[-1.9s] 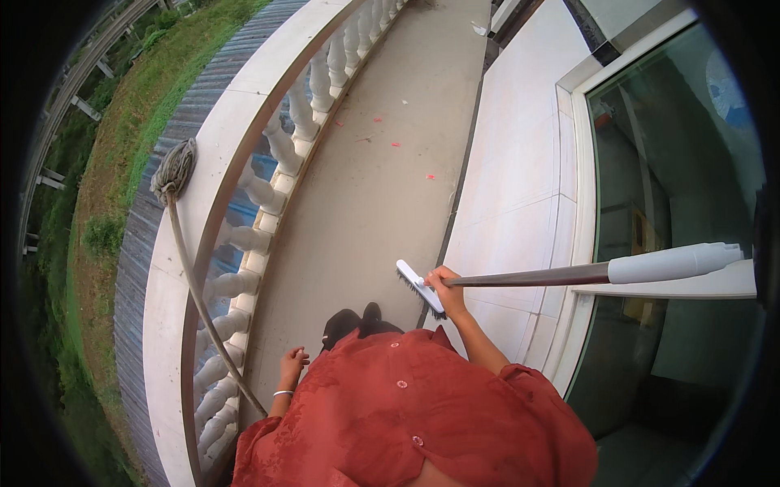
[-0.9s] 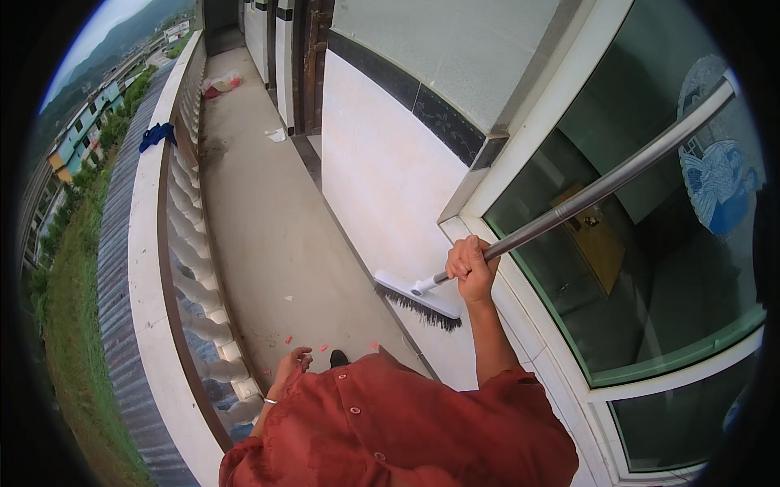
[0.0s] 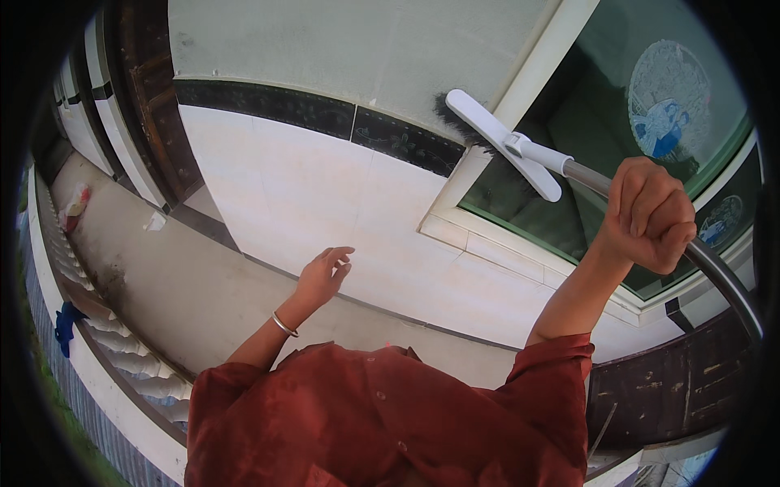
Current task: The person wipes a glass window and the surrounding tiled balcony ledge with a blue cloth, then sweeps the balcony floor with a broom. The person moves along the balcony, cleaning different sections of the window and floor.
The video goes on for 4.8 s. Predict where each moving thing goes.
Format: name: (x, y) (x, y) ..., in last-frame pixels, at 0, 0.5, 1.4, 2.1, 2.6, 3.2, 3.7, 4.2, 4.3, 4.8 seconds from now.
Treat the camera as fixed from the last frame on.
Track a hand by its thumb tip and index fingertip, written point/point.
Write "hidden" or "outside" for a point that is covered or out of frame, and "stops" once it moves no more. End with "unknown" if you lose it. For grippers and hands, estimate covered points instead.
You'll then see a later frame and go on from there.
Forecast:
white broom with metal handle: (587, 178) (584, 162) (472, 92) (408, 27) (508, 87) (240, 34) (223, 32) (206, 23) (226, 36) (386, 55)
left hand: (346, 268)/(349, 251) (519, 171)/(532, 131) (407, 108)/(415, 86) (360, 70)/(358, 44) (440, 102)/(445, 84) (218, 70)/(215, 54) (249, 66)/(237, 53) (209, 52)/(204, 40) (237, 62)/(231, 50) (371, 107)/(369, 84)
right hand: (690, 239)/(651, 233) (684, 203)/(651, 203) (569, 89)/(545, 111) outside/(518, 2) (608, 71)/(601, 108) outside/(273, 5) outside/(193, 7) outside outside/(211, 8) outside/(407, 0)

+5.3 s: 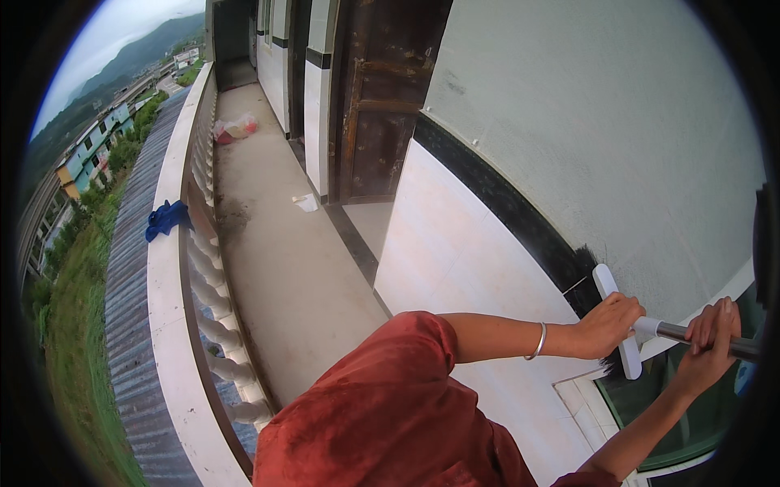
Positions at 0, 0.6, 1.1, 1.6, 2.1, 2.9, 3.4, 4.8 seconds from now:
white broom with metal handle: (673, 331) (590, 218) (480, 104) (490, 81) (466, 74) (469, 71) (491, 105) (543, 365)
left hand: (628, 334)/(638, 320) (545, 214)/(552, 202) (468, 124)/(469, 109) (481, 114)/(479, 97) (469, 113)/(466, 96) (479, 125)/(476, 114) (500, 151)/(497, 131) (454, 320)/(470, 311)
right hand: (728, 302)/(713, 321) (639, 199)/(632, 229) (494, 60)/(492, 83) (487, 12)/(480, 41) (437, 3)/(445, 32) outside/(441, 24) (466, 33)/(468, 58) (522, 312)/(511, 329)

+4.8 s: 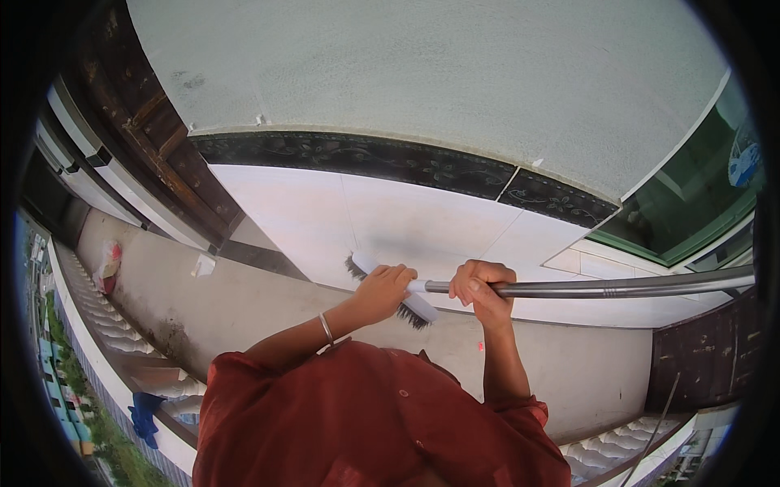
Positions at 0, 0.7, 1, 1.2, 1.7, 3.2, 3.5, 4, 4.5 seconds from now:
white broom with metal handle: (530, 290) (423, 289) (393, 314) (384, 286) (387, 225) (115, 182) (94, 175) (81, 163) (71, 192)
left hand: (405, 297)/(413, 278) (315, 165)/(309, 126) (319, 162)/(320, 130) (317, 164)/(325, 135) (311, 167)/(317, 142) (123, 213)/(117, 204) (106, 181)/(101, 176) (95, 162)/(94, 159) (86, 190)/(88, 183)
right hand: (473, 277)/(474, 298) (351, 291)/(363, 311) (332, 295)/(339, 319) (320, 273)/(331, 297) (318, 227)/(331, 247) (89, 198)/(98, 200) (83, 172)/(89, 171) (59, 176)/(70, 177) (49, 205)/(58, 207)

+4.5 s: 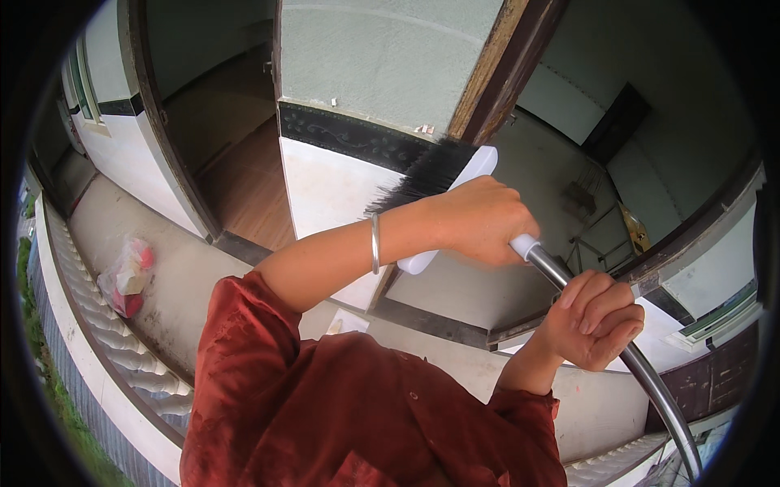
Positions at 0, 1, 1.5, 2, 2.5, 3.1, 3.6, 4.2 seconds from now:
white broom with metal handle: (551, 268) (504, 160) (386, 97) (477, 131) (323, 61) (318, 73) (277, 51) (259, 128)
left hand: (510, 259)/(506, 240) (460, 151)/(461, 141) (342, 89)/(339, 81) (465, 162)/(449, 145) (358, 77)/(343, 71) (356, 90)/(341, 86) (312, 64)/(300, 64) (243, 177)/(236, 171)
right hand: (636, 328)/(597, 326) (608, 173)/(584, 201) (503, 85)/(480, 123) (540, 20)/(532, 87) outside/(278, 20) (253, 1)/(278, 32) outside/(233, 14) (200, 140)/(208, 150)

